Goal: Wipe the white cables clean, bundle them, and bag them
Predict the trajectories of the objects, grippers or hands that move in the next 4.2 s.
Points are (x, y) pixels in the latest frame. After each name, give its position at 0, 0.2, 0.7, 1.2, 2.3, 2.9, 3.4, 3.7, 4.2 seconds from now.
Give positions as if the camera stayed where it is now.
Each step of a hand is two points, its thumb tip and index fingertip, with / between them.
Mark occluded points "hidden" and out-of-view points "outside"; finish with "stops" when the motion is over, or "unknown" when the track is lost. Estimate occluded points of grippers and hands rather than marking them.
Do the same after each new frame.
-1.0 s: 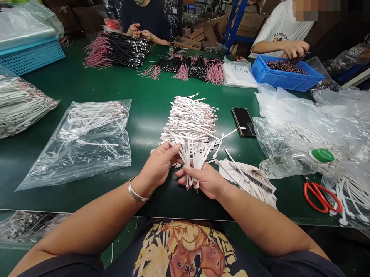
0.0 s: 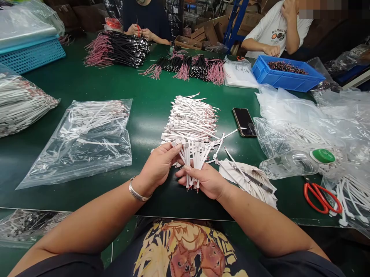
bundle of white cables: (194, 160) (194, 160) (193, 160) (193, 160) (190, 164) (192, 166) (190, 166) (191, 166) (190, 169)
left hand: (183, 146)/(186, 149) (183, 146)/(187, 150) (181, 148)/(183, 152) (191, 155)/(194, 161) (195, 159)/(192, 167) (193, 158)/(190, 169) (199, 165)/(198, 168) (199, 164)/(200, 168) (198, 164)/(197, 174)
right hand: (184, 166)/(178, 162) (184, 166)/(178, 163) (184, 166)/(179, 165) (184, 168)/(179, 167) (183, 171)/(178, 177) (184, 171)/(178, 175) (181, 175)/(177, 180) stops

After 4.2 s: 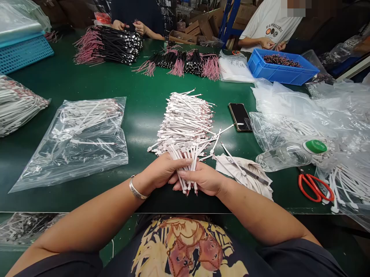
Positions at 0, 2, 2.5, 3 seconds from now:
right hand: (179, 172)/(174, 178) (181, 171)/(173, 169) stops

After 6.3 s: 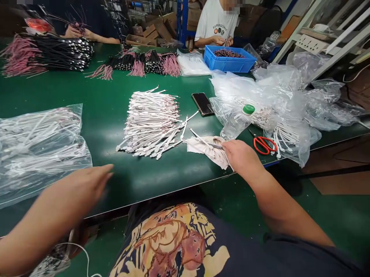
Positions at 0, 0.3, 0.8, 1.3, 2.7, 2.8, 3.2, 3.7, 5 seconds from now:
single white cable: (205, 143) (205, 143) (205, 143) (205, 143) (185, 144) (186, 147) (194, 155) hidden (193, 156)
crumpled white wiping cloth: (216, 152) (216, 152) (216, 152) (216, 152) (205, 159) (213, 157) (237, 160) (229, 180) (293, 113)
flat white cloth: (197, 146) (195, 144) (190, 154) (193, 159) (202, 161) stops
left hand: (105, 178)/(111, 168) (208, 168)/(214, 157) (199, 183)/(199, 162) (194, 185)/(195, 165) (189, 147)/(188, 147) (190, 150)/(188, 144) (200, 158)/(195, 142) (210, 154)/(206, 162) (192, 177)/(188, 182)
right hand: (226, 147)/(221, 146) (223, 149)/(219, 147) (221, 155)/(216, 151) (233, 152)/(230, 149) (205, 145)/(202, 145) (211, 142)/(210, 144) (249, 136)/(232, 143) (220, 171)/(219, 166) (276, 109)/(281, 110)

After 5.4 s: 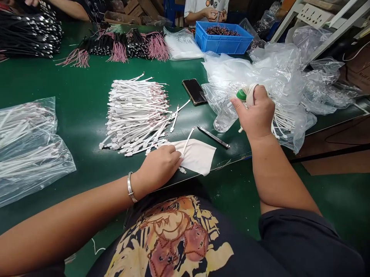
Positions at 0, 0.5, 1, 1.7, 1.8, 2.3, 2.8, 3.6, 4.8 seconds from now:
single white cable: (184, 149) (184, 148) (184, 150) (188, 149) (188, 149) (188, 149) (190, 147) (190, 147) (193, 148)
crumpled white wiping cloth: (252, 97) (272, 101) (258, 97) (190, 151) (190, 151) (189, 152) (192, 156) (190, 152) (245, 133)
left hand: (182, 159)/(178, 160) (183, 160)/(179, 162) (179, 161)/(179, 163) (179, 161)/(179, 161) (179, 161)/(179, 161) (179, 161)/(179, 161) (182, 157)/(179, 159) (178, 152)/(178, 155) (184, 167)/(192, 168)
right hand: (234, 101)/(244, 96) (271, 90)/(270, 91) (241, 105)/(241, 97) (192, 155)/(191, 156) (192, 156)/(192, 157) (192, 154)/(192, 156) (194, 159)/(194, 161) (191, 153)/(190, 155) (237, 136)/(236, 125)

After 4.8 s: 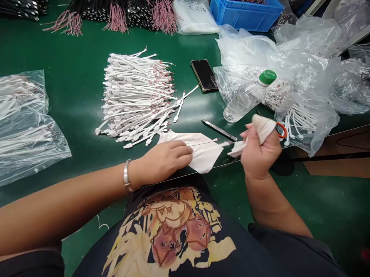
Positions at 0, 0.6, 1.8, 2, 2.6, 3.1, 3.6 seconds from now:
crumpled white wiping cloth: (260, 130) (196, 158) (204, 161) (204, 161) (204, 151) (198, 154) (204, 165)
left hand: (187, 164)/(195, 166) (184, 160)/(184, 162) (185, 158)/(184, 159) (184, 156)/(185, 157) (185, 148)/(185, 148) (185, 150)/(184, 149) (180, 151)/(181, 151)
right hand: (250, 133)/(250, 120) (197, 159)/(194, 159) (206, 161)/(202, 163) (206, 161)/(201, 162) (208, 153)/(202, 152) (201, 156)/(199, 157) (206, 165)/(198, 166)

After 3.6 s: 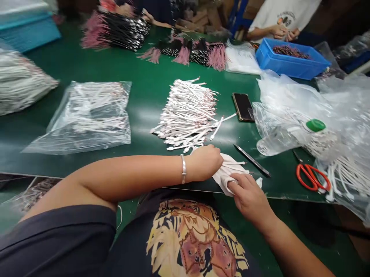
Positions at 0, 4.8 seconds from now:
crumpled white wiping cloth: (232, 185) (252, 169)
clear zip bag of white cables: (91, 118) (83, 114)
left hand: (213, 164)/(213, 165) (90, 131)/(95, 130)
right hand: (235, 186)/(226, 184) (89, 171)/(97, 150)

